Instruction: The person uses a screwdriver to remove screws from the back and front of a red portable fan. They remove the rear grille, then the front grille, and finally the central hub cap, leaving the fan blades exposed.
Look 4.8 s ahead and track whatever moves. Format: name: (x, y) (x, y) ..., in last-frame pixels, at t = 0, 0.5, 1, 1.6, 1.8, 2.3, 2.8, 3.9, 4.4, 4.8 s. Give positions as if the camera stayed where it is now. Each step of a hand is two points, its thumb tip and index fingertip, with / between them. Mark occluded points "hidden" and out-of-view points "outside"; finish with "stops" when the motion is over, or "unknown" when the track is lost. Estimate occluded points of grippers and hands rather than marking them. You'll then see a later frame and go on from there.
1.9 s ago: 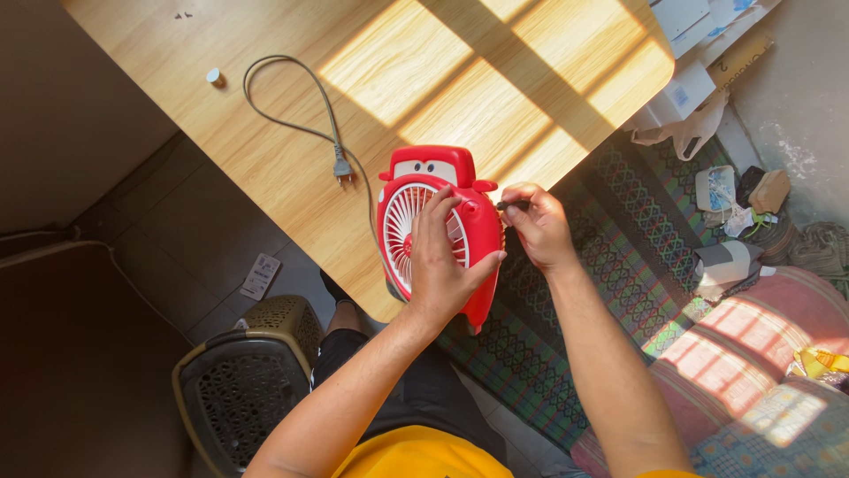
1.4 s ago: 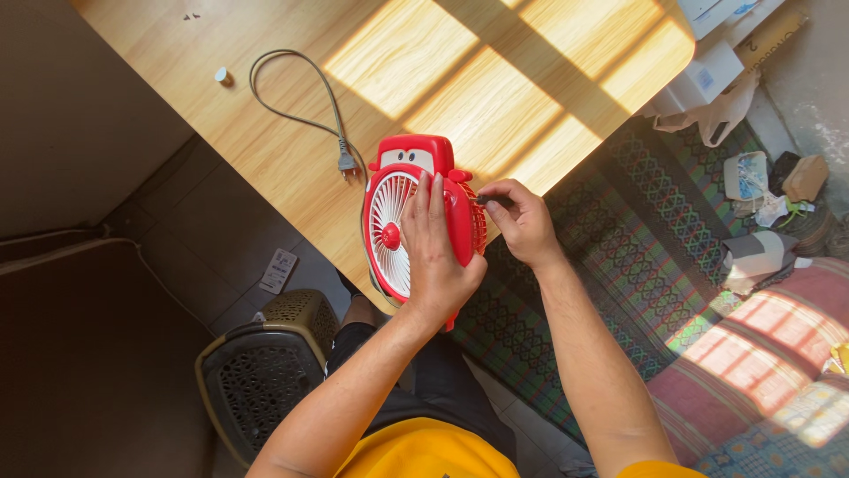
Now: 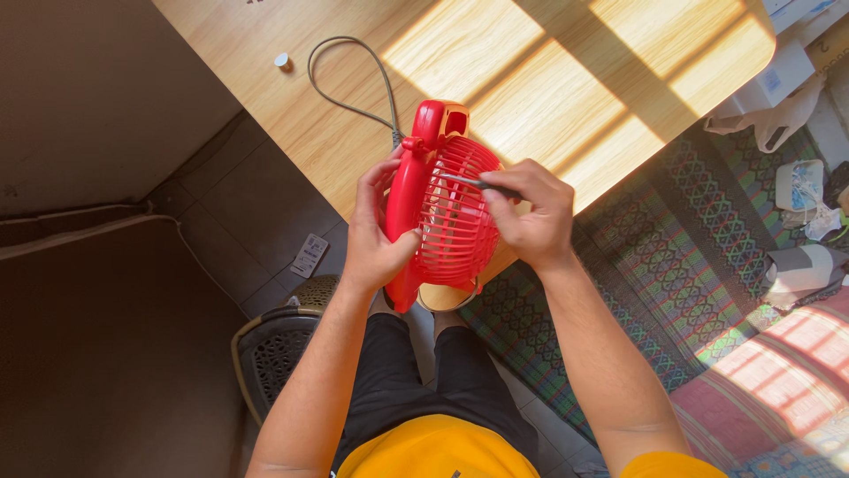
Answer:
red portable fan: (439, 212) (496, 204) (490, 208) (451, 169) (450, 170) (471, 175) (461, 186) (454, 190) stops
dark-handled screwdriver: (483, 185) (585, 144) (565, 159) (553, 170) (549, 174) (540, 183) (603, 227) (552, 219) (582, 210) (558, 223)
left hand: (415, 229)/(397, 160) (518, 236)/(506, 172) (532, 242)/(532, 182) (510, 225)/(532, 177) (500, 224)/(525, 177) (500, 230)/(512, 176) (505, 243)/(526, 202) (503, 243)/(521, 205) (500, 245)/(517, 196) (503, 248)/(518, 204)
right hand: (490, 188)/(487, 176) (584, 163)/(581, 143) (566, 185)/(561, 164) (528, 162)/(520, 148) (533, 168)/(525, 153) (550, 195)/(549, 187) (623, 227)/(605, 223) (535, 212)/(547, 213) (588, 203)/(579, 204) (542, 217)/(553, 218)

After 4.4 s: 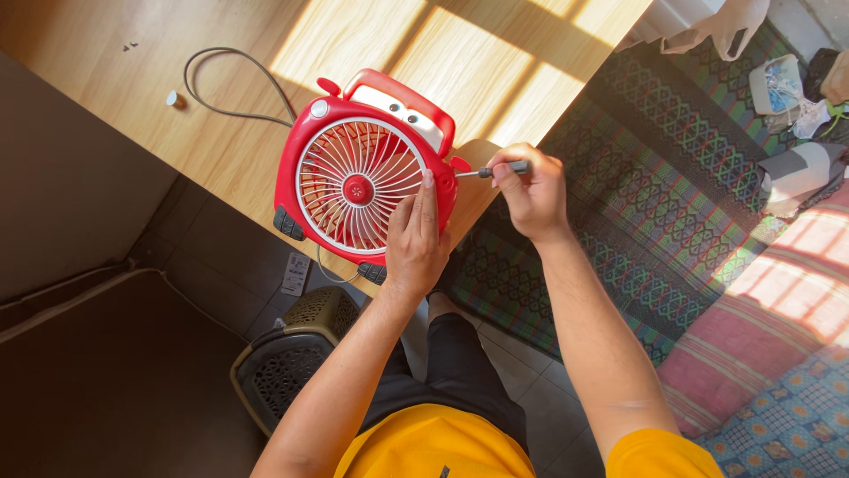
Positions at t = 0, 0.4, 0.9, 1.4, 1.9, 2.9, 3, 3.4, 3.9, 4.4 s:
dark-handled screwdriver: (494, 170) (471, 190) (463, 193) (485, 186) (462, 195) (459, 190) (458, 192) (459, 191) (469, 188) (470, 178)
left hand: (435, 224)/(424, 173) (440, 227)/(430, 180) (439, 223)/(434, 176) (442, 224)/(435, 175) (443, 221)/(439, 176) (438, 214)/(394, 163) (438, 213)/(390, 162) (439, 211)/(388, 156) (444, 233)/(440, 171) (307, 143)/(296, 127)
right hand: (495, 162)/(493, 164) (453, 188)/(465, 186) (448, 196)/(453, 185) (472, 181)/(473, 181) (451, 193)/(454, 185) (447, 189)/(435, 181) (448, 188)/(436, 179) (449, 189)/(439, 177) (456, 185)/(446, 173) (457, 171)/(449, 162)

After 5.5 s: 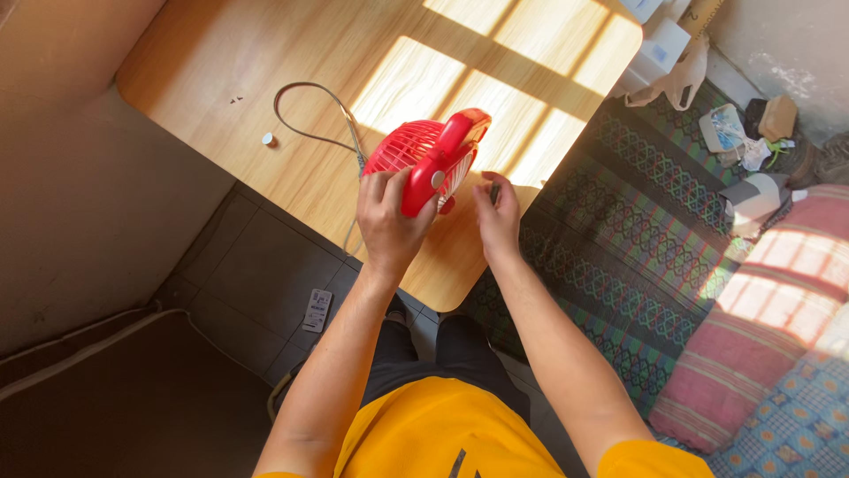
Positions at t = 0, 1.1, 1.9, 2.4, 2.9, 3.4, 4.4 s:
red portable fan: (422, 162) (421, 196) (409, 210) (402, 210) stops
dark-handled screwdriver: (494, 191) (479, 243) (510, 255) (469, 237) (455, 245) (447, 244) (457, 242)
left hand: (432, 196)/(410, 170) (468, 261)/(463, 246) (443, 258)/(440, 246) (439, 257)/(435, 246) (438, 260)/(436, 247) (440, 257)/(435, 246) (442, 253)/(435, 244)
right hand: (476, 187)/(480, 177) (476, 219)/(468, 219) (507, 247)/(501, 242) (461, 240)/(467, 227) (451, 250)/(450, 237) (447, 249)/(441, 236) (449, 244)/(453, 230)

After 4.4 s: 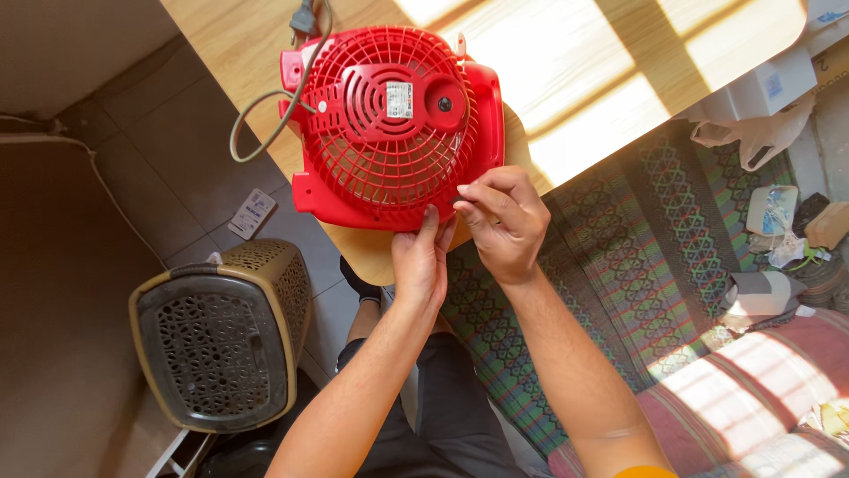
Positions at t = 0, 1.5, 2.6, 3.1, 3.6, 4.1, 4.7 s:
left hand: (429, 207)/(423, 190) (427, 206)/(427, 192) (428, 203)/(429, 190) (428, 204)/(430, 189) (448, 213)/(442, 186) (442, 209)/(450, 191) (433, 199)/(440, 185)

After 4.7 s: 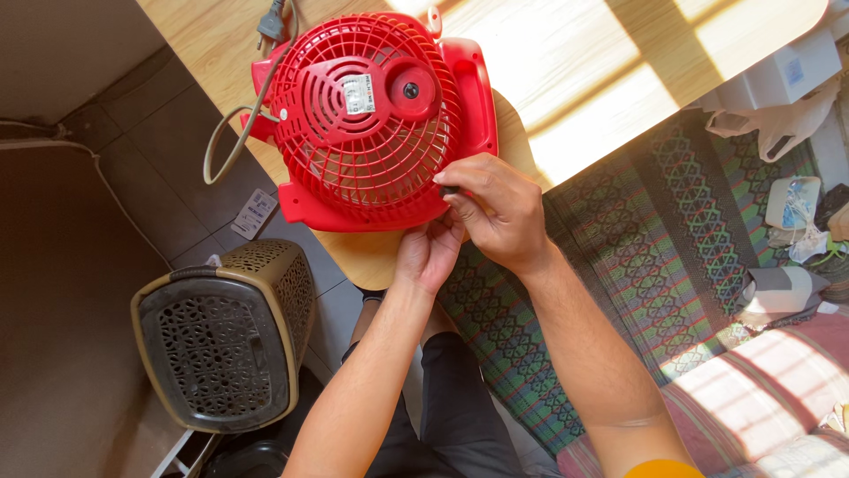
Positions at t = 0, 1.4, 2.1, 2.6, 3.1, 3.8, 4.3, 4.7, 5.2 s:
red portable fan: (378, 122) (374, 130) (354, 92) (351, 55) (357, 46) (355, 52) (349, 52) (359, 35) (378, 4)
dark-handled screwdriver: (450, 191) hidden hidden (493, 154) (496, 149) (501, 152) (499, 151) (497, 148) (482, 149)
left hand: (428, 200)/(435, 185) (421, 206)/(443, 196) (381, 174)/(406, 165) (399, 144)/(391, 140) (400, 141)/(396, 140) (385, 150)/(391, 145) (344, 136)/(380, 122) (383, 118)/(389, 101) (421, 90)/(388, 50)
right hand: (441, 193)/(443, 176) (476, 179)/(477, 155) (442, 162)/(458, 122) (439, 144)/(463, 103) (442, 138)/(466, 97) (450, 140)/(471, 99) (447, 147)/(462, 102) (443, 144)/(461, 100) (425, 138)/(450, 102)

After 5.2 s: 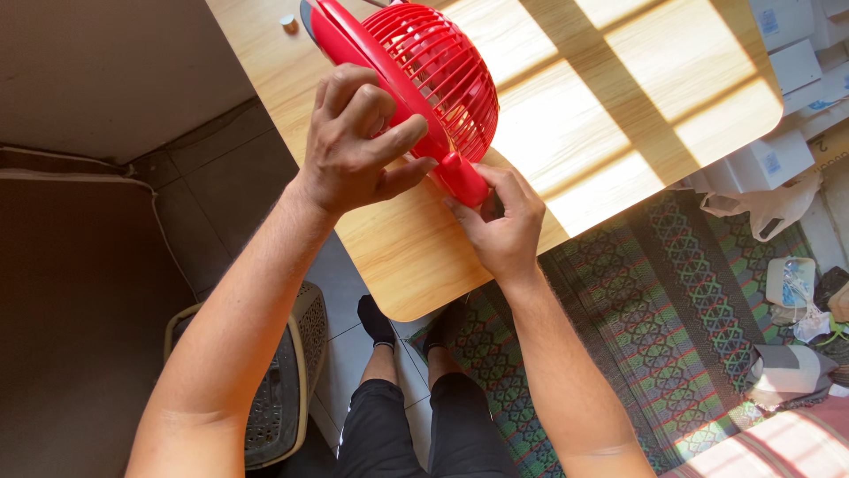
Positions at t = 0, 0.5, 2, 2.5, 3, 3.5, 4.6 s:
red portable fan: (415, 93) (417, 92) (432, 154) (433, 164) (431, 167) (448, 182) (446, 200)
dark-handled screwdriver: (492, 207) (490, 206) (522, 220) (541, 212) (536, 211) (560, 158) (502, 227)
left hand: (444, 158)/(420, 127) (420, 142)/(425, 120) (420, 135)/(423, 63) (414, 140)/(408, 84) (387, 144)/(396, 88) (398, 197)/(391, 146) (466, 271)/(443, 231)
right hand: (444, 195)/(467, 167) (443, 192)/(468, 168) (486, 210)/(500, 186) (506, 204)/(512, 180) (502, 206)/(510, 180) (530, 146)/(535, 118) (476, 226)/(500, 184)

